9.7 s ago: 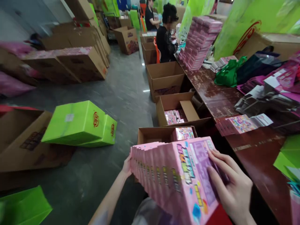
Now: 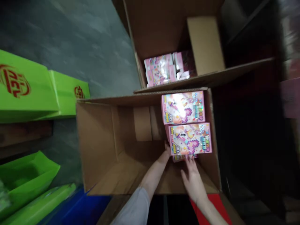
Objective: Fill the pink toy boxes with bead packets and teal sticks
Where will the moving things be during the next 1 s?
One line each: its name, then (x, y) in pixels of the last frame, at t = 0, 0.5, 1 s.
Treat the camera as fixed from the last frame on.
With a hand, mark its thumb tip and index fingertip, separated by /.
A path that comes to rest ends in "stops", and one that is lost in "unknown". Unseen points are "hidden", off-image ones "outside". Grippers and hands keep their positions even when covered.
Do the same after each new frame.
tall stack of pink toy boxes: (189, 139) (197, 141) (197, 141)
short stack of pink toy boxes: (292, 98) (292, 98) (249, 94)
right hand: (184, 169)/(185, 157) outside outside

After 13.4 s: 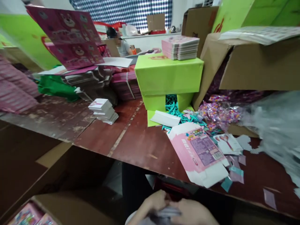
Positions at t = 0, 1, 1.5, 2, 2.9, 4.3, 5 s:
pink toy box with open white flaps: (199, 152) (200, 142) (202, 143) (199, 147) (195, 155) (176, 161) (165, 176)
left hand: (176, 202)/(173, 205) (192, 164)/(186, 160) (197, 161)/(192, 150) unknown
right hand: (173, 221)/(166, 206) (213, 149)/(220, 145) (293, 212)/(287, 205) (277, 181)/(267, 179) (206, 151)/(212, 146) (190, 161)/(191, 156) (179, 179)/(185, 162)

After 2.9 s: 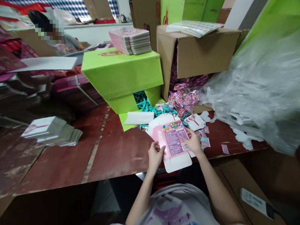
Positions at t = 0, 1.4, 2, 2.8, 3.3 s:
pink toy box with open white flaps: (173, 143) (156, 157) (151, 174) (169, 159) (171, 159)
folded white paper sheet: (139, 117) (139, 117) (138, 119) (94, 39) (107, 55)
left hand: (164, 146)/(160, 143) (138, 161)/(148, 153) (136, 131)/(137, 123) (96, 44)/(98, 51) (154, 147)/(143, 126)
right hand: (180, 136)/(184, 130) (167, 151)/(169, 146) (163, 170)/(166, 153) (183, 163)/(182, 146) (183, 154)/(181, 141)

